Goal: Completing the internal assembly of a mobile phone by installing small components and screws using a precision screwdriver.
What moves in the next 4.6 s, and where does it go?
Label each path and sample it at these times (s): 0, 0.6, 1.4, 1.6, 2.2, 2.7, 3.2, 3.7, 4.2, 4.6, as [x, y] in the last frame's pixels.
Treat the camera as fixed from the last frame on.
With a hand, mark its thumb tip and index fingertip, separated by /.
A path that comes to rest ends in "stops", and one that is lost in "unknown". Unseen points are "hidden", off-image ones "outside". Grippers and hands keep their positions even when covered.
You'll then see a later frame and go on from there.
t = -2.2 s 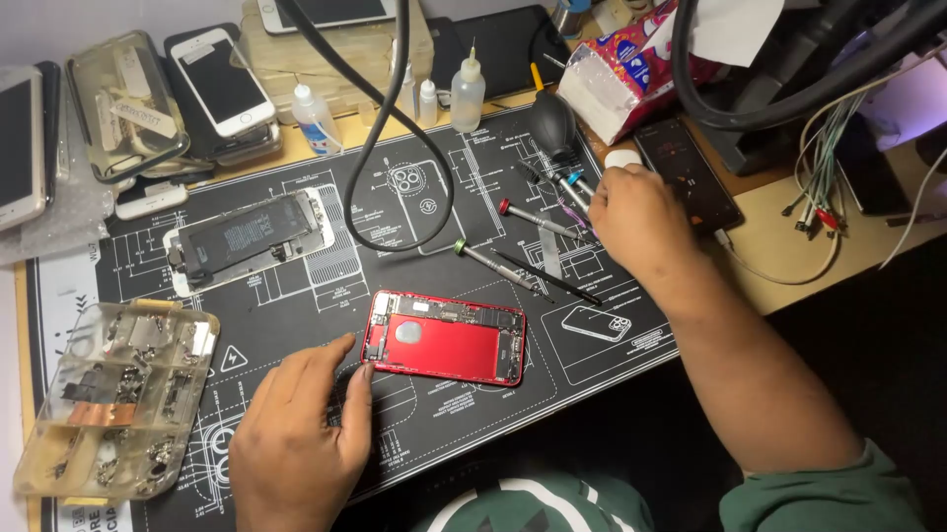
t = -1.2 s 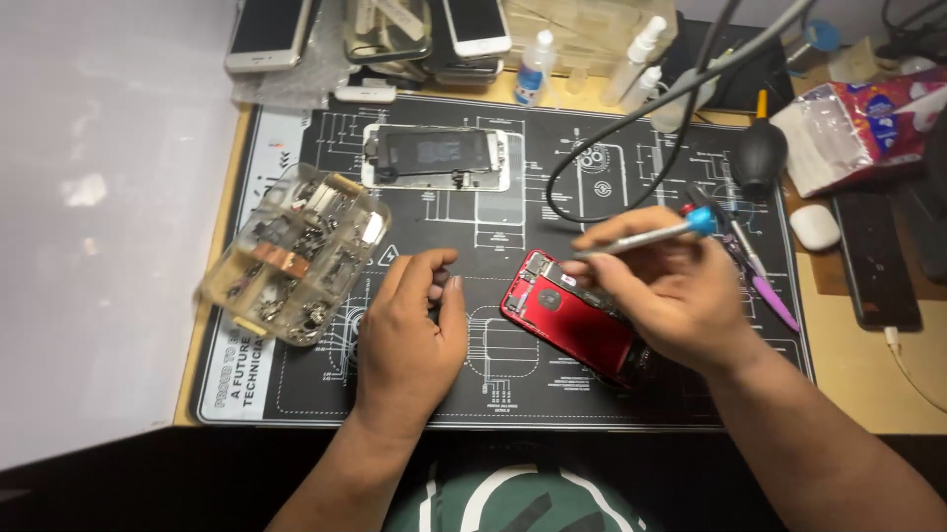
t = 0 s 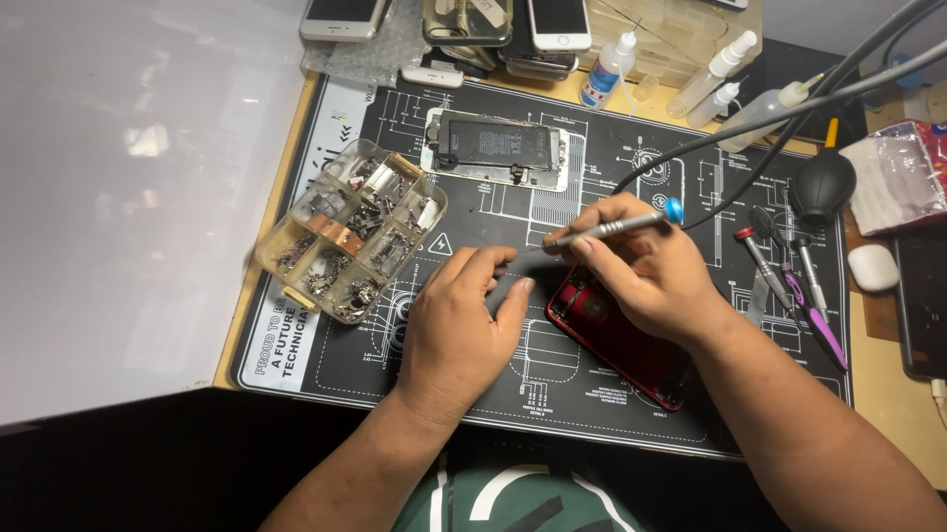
blue-capped precision screwdriver: [611, 229] [622, 255] [626, 257] [627, 256] [670, 248] [667, 246] [648, 247] [642, 249] [635, 249] [631, 249]
left hand: [523, 286]/[511, 259] [527, 286]/[529, 276] [535, 288]/[532, 282] [532, 287]/[532, 281] [532, 295]/[533, 295] [533, 296]/[533, 296] [574, 319]/[574, 309] [555, 318]/[571, 306] [542, 328]/[561, 309] [547, 320]/[559, 313]
right hand: [575, 245]/[570, 232] [578, 268]/[563, 251] [582, 263]/[566, 246] [580, 267]/[564, 252] [641, 265]/[624, 260] [640, 266]/[624, 259] [624, 264]/[617, 272] [616, 267]/[607, 280] stops

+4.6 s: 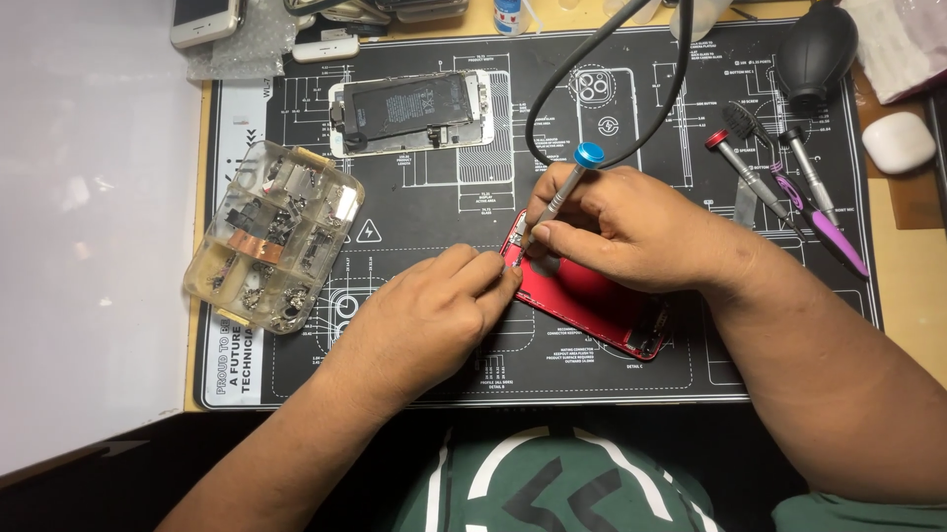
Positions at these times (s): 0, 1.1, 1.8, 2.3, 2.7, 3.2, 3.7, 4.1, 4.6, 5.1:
blue-capped precision screwdriver: [558, 198] [555, 199] [557, 197] [557, 198] [559, 199] [564, 198] [633, 260] [590, 316] [575, 326] [570, 329]
right hand: [541, 229]/[535, 238] [541, 231]/[533, 239] [541, 231]/[540, 242] [542, 233]/[539, 246] [545, 229]/[539, 238] [548, 227]/[534, 232] [581, 266]/[587, 250] [554, 305]/[562, 290] [551, 309]/[552, 292] [552, 309]/[547, 290]

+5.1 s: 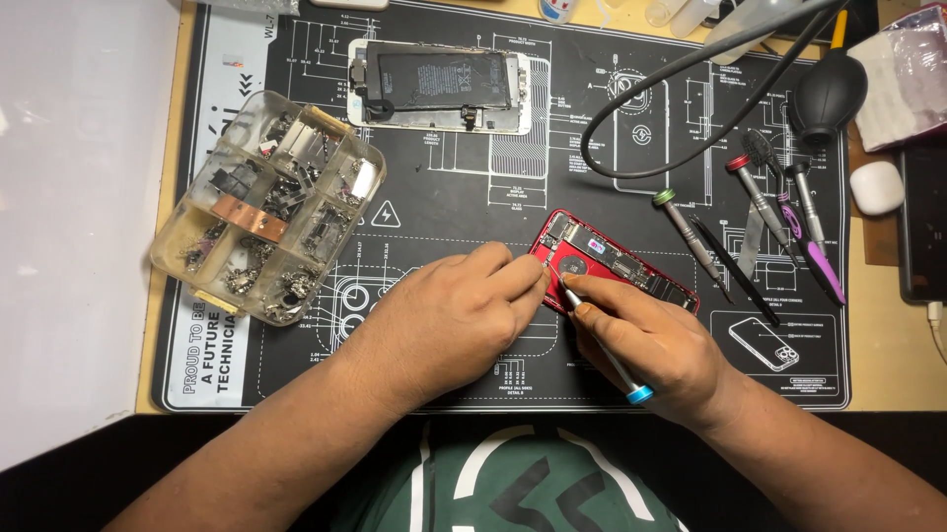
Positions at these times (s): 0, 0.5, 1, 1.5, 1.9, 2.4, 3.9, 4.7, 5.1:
blue-capped precision screwdriver: [604, 343] [603, 345] [617, 335] [630, 319] [635, 310] [634, 307] [616, 254] [591, 243] [579, 250]
right hand: [581, 320]/[586, 302] [582, 322]/[583, 303] [579, 319]/[586, 306] [589, 312]/[601, 299] [593, 305]/[609, 296] [594, 301]/[621, 301] [572, 270]/[583, 257] [587, 259]/[610, 195] [592, 251]/[589, 211]

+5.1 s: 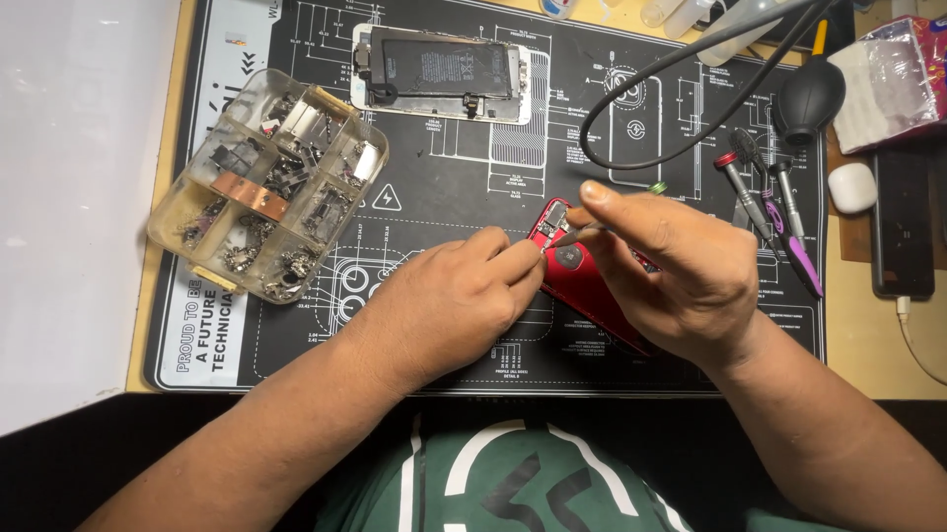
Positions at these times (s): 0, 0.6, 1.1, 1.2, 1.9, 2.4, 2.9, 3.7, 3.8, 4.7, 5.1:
blue-capped precision screwdriver: [582, 233] [592, 226] [672, 182] [656, 162] [571, 181] [565, 184] [589, 186] [595, 187] stops
left hand: [524, 273]/[512, 283] [513, 272]/[517, 276] [497, 294]/[554, 246] [470, 227]/[496, 197] [453, 201]/[459, 190] [462, 215]/[463, 196] [495, 230]/[486, 206] [492, 218]/[487, 224] stops
right hand: [593, 235]/[593, 194] [596, 226]/[600, 180] [627, 200]/[644, 162] [622, 172]/[625, 170] [556, 189]/[546, 186] [551, 192]/[536, 185] [584, 191]/[563, 182] stops

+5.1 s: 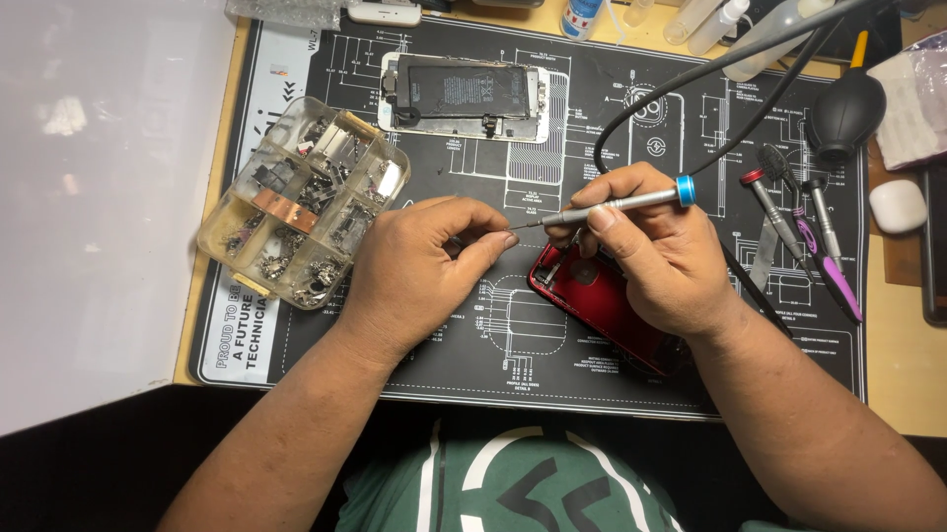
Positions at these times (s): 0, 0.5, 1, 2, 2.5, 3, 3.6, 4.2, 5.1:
blue-capped precision screwdriver: [610, 207] [692, 216] [640, 267] [620, 270] [621, 262] [606, 272] [582, 277] [581, 271] [777, 271]
left hand: [508, 236]/[504, 238] [511, 258]/[513, 246] [525, 284]/[526, 270] [526, 284]/[525, 269] [524, 284]/[524, 268] [525, 284]/[522, 269] [523, 284]/[520, 268] [523, 284]/[520, 269] [521, 282]/[526, 253]
right hand: [599, 214]/[578, 204] [640, 231]/[642, 211] [608, 274]/[585, 276] [589, 286]/[588, 271] [586, 278]/[581, 269] [558, 287]/[566, 264] [550, 285]/[592, 262] [578, 274]/[609, 247] [740, 270]/[812, 280]

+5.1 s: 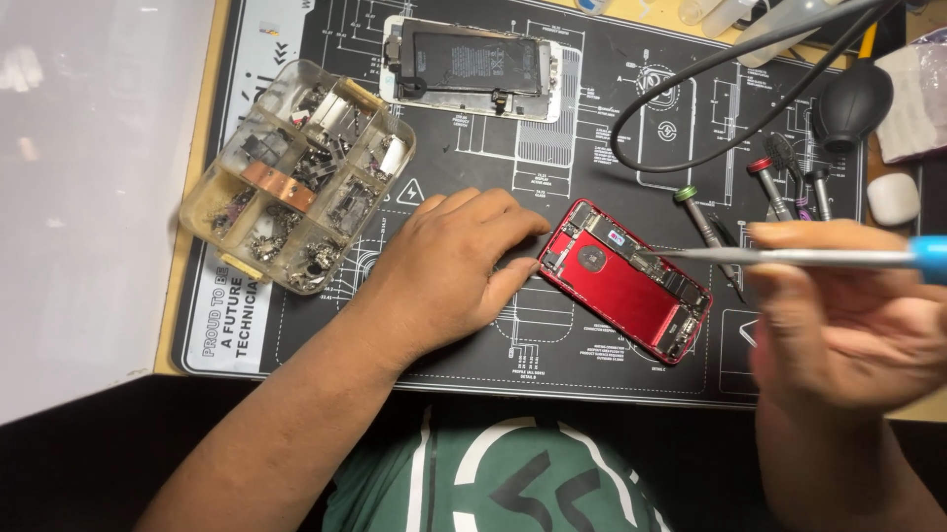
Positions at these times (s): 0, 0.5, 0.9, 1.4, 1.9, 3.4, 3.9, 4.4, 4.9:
blue-capped precision screwdriver: [799, 257] [786, 319] [801, 323] [819, 315] [834, 330] [697, 250] stops
red phone housing: [624, 282] [624, 282] [631, 283] [636, 285] [643, 289] [626, 286] stops
green-capped precision screwdriver: [712, 239] [712, 239] [712, 239] [712, 239] [712, 239] [712, 239] [712, 239] [727, 220] [705, 244]
left hand: [536, 266]/[541, 235] [532, 241]/[529, 240] [584, 271]/[572, 260] [593, 276]/[579, 252] [591, 273]/[576, 253] [524, 237]/[483, 260] [550, 308]/[576, 261] [545, 298]/[559, 267] [544, 279]/[556, 263]
right hand: [767, 256]/[842, 267] [769, 316]/[799, 314] [835, 307]/[799, 301] [861, 300]/[828, 304] [883, 317]/[855, 319] [782, 228]/[792, 210] [723, 235]/[742, 242] [723, 226]/[738, 229] [721, 229]/[735, 215]

